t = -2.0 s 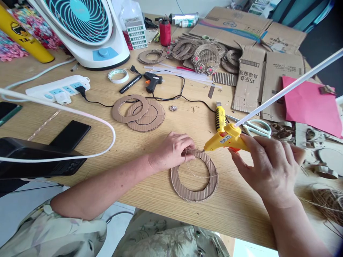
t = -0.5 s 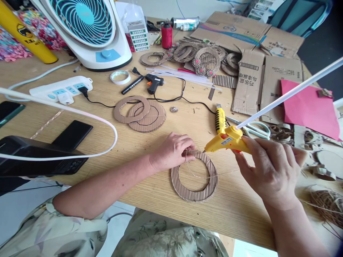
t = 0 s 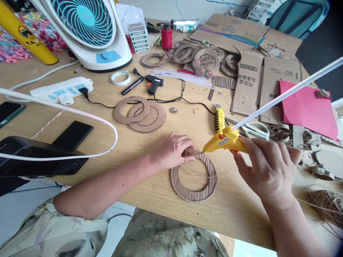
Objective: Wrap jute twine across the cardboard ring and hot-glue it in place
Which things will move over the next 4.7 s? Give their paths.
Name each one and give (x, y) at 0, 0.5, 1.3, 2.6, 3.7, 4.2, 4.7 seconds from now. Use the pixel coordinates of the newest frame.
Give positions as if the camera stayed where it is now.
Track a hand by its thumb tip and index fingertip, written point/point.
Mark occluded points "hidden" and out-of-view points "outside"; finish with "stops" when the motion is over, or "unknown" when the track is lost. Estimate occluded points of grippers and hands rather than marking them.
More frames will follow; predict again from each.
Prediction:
yellow hot glue gun: (226, 141) (226, 140) (225, 139) (227, 129) stops
jute twine strand: (206, 177) (206, 178) (207, 178) (206, 175) (205, 168) stops
left hand: (192, 160)/(191, 152) (193, 159)/(191, 152) (193, 159)/(191, 152) (193, 159)/(194, 149) (196, 156)/(195, 154) (195, 156)/(197, 156) (195, 156)/(202, 155)
right hand: (236, 151)/(242, 139) (236, 151)/(242, 139) (235, 150)/(241, 138) (229, 139)/(237, 127) (211, 155)/(209, 155) (214, 159)/(210, 160) (215, 159)/(211, 160)

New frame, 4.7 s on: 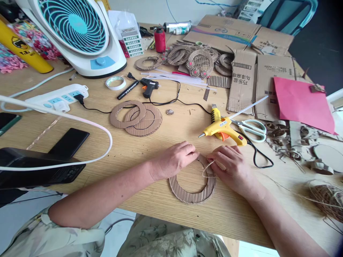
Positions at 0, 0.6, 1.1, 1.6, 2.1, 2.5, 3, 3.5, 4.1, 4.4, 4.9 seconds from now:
corrugated cardboard ring: (192, 178) (193, 179) (193, 178) (193, 178) (199, 180) stops
jute twine strand: (205, 169) (205, 170) (204, 170) (204, 170) (209, 171) (210, 170) (209, 170) (211, 170) (210, 170) (210, 170) (201, 160)
left hand: (193, 158)/(199, 156) (193, 158)/(201, 157) (195, 157)/(197, 155) (193, 156)/(196, 158) (192, 158)/(198, 157) (192, 159)/(198, 154) (192, 159)/(196, 159) (193, 161)/(196, 154) (193, 160)/(198, 159) (193, 159)/(201, 157) (203, 165)/(199, 152)
right hand: (213, 159)/(209, 160) (212, 161)/(208, 162) (212, 161)/(208, 161) (211, 162)/(208, 163) (213, 163)/(208, 161) (213, 162)/(209, 160) (213, 161)/(208, 160) (214, 161)/(210, 160) (213, 161)/(209, 160) (216, 162)/(212, 161) (209, 161)/(196, 153)

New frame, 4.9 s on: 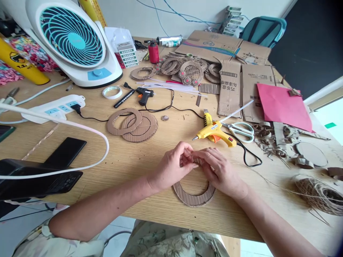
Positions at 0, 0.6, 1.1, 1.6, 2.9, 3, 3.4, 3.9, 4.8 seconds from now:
yellow hot glue gun: (214, 131) (214, 130) (221, 134) (217, 139) (215, 139) (215, 139) (215, 139) (216, 140) (218, 140)
jute twine strand: (195, 161) (204, 172) stops
left hand: (197, 166)/(193, 154) (187, 158)/(190, 161) (185, 162)/(188, 158) (186, 163)/(185, 158) stops
right hand: (203, 162)/(190, 156) (212, 142)/(220, 130) (222, 145)/(229, 130) (223, 150)/(227, 135) (224, 152)/(224, 135) (224, 152)/(224, 135) (225, 152)/(224, 136) (227, 152)/(226, 136) (227, 151)/(228, 137)

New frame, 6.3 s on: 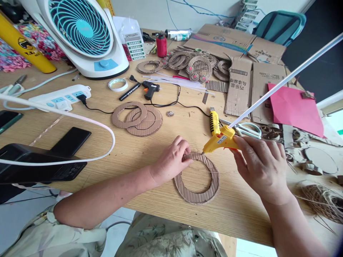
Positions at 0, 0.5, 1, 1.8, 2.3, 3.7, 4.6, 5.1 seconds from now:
yellow hot glue gun: (224, 138) (226, 140) (229, 130) (224, 130) stops
left hand: (189, 159)/(188, 154) (189, 159)/(188, 155) (194, 160)/(193, 157) (193, 156)/(199, 156) (194, 158)/(198, 159) (194, 164)/(202, 157) (195, 162)/(200, 158) (198, 165)/(202, 161)
right hand: (234, 151)/(236, 136) (237, 151)/(238, 135) (233, 141)/(238, 126) (207, 160)/(203, 159) (212, 161)/(210, 161) (211, 163)/(208, 163) stops

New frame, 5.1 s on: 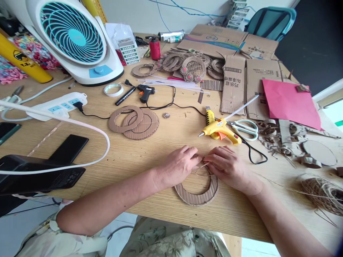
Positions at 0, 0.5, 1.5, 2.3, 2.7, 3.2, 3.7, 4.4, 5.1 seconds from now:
yellow hot glue gun: (220, 128) (220, 128) (220, 128) (219, 129) (219, 128) (218, 131) (212, 134) stops
jute twine strand: (202, 168) (202, 168) (196, 158) (202, 169) (201, 168) (203, 170) stops
left hand: (196, 165)/(200, 160) (192, 161)/(199, 160) (191, 154)/(191, 155) (180, 155)/(191, 156) (180, 154)/(192, 156) (185, 161)/(185, 154) stops
right hand: (209, 163)/(205, 162) (209, 163)/(205, 162) (207, 168)/(197, 164) (219, 140)/(226, 125) (217, 137)/(224, 127) (218, 143)/(224, 129) (217, 147)/(220, 132) stops

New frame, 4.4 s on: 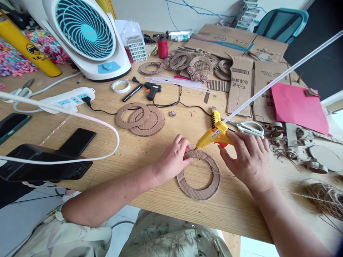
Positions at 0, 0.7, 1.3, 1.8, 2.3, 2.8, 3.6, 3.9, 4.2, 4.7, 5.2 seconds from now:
yellow hot glue gun: (217, 134) (217, 135) (217, 136) (217, 137) (218, 138) (217, 138) (233, 126) (224, 129) stops
jute twine strand: (206, 170) (207, 170) (207, 170) (207, 170) (206, 170) (206, 170) (205, 172) (200, 171) (198, 171) (204, 168) (206, 167)
left hand: (190, 159)/(190, 152) (191, 159)/(190, 152) (190, 159)/(190, 151) (190, 159)/(189, 152) (190, 159)/(190, 152) (190, 159)/(190, 152) (185, 145)/(193, 139) (188, 153)/(190, 154) (190, 155)/(192, 157) (189, 157)/(191, 156) (190, 159)/(195, 153)
right hand: (223, 147)/(227, 132) (223, 146)/(229, 133) (224, 147)/(229, 135) (225, 147)/(229, 135) (228, 149)/(229, 135) (227, 149)/(229, 135) (233, 138)/(242, 125) (225, 138)/(232, 128) (218, 145)/(219, 135) (207, 153)/(204, 154) (205, 155)/(203, 156)

